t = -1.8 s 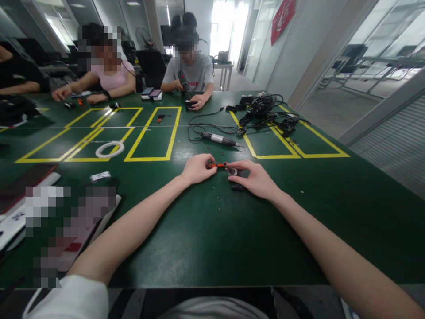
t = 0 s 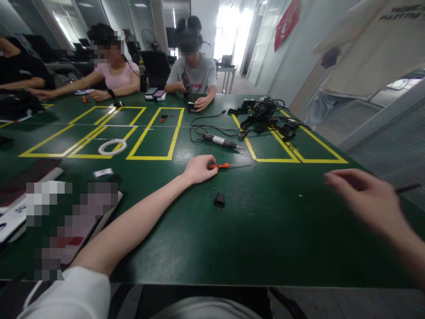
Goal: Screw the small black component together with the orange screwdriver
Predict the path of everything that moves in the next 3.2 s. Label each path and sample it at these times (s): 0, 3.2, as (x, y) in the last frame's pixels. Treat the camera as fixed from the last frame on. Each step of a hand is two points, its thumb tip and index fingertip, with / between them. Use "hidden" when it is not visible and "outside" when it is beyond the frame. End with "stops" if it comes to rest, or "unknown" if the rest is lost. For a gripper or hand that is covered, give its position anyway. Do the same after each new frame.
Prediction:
orange and black screwdriver: (222, 166) (228, 176)
left hand: (216, 169)/(214, 166) (220, 179)/(219, 176)

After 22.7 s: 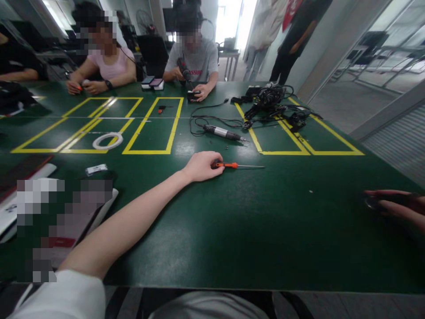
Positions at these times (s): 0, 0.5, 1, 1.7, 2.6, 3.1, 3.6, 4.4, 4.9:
orange and black screwdriver: (230, 165) (228, 164) (235, 160) (297, 97) (244, 138) (244, 137) (246, 138) (248, 142) (243, 141)
small black component: (374, 203) (239, 198) (222, 194) (219, 190) (225, 175) stops
left hand: (222, 168)/(220, 165) (222, 167)/(220, 164) (229, 164)/(225, 163) (211, 209)/(230, 203) (228, 189)/(228, 178) (229, 189)/(226, 177) (232, 190)/(224, 177) (220, 182)/(223, 170) (221, 183)/(220, 170)
right hand: (368, 204)/(365, 200) (235, 206)/(227, 197) (241, 167)/(235, 156) (276, 117)/(261, 148) (225, 151)/(232, 156) (225, 150)/(230, 155) (230, 156)/(231, 157) (236, 160)/(230, 150) (231, 164)/(238, 159)

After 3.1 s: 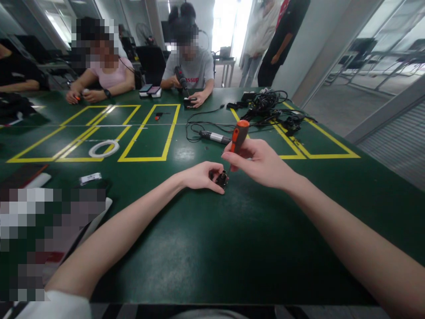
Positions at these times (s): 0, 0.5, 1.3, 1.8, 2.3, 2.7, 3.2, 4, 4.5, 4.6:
orange and black screwdriver: (237, 144) (239, 144) (242, 149) (236, 147) (238, 147) (233, 154) (251, 144) (249, 147) (242, 148) (240, 148)
left hand: (226, 195)/(223, 183) (229, 197)/(220, 183) (216, 188)/(219, 176) (217, 189)/(217, 176) (218, 190)/(222, 178) (220, 190)/(222, 178) (219, 191)/(225, 175) stops
right hand: (219, 157)/(224, 161) (224, 162)/(226, 163) (231, 167)/(225, 156) (225, 171)/(232, 165) (228, 171)/(224, 157) (226, 175)/(222, 167) (222, 154)/(232, 161) (224, 163)/(233, 163) (230, 171)/(230, 159) (230, 171)/(230, 161)

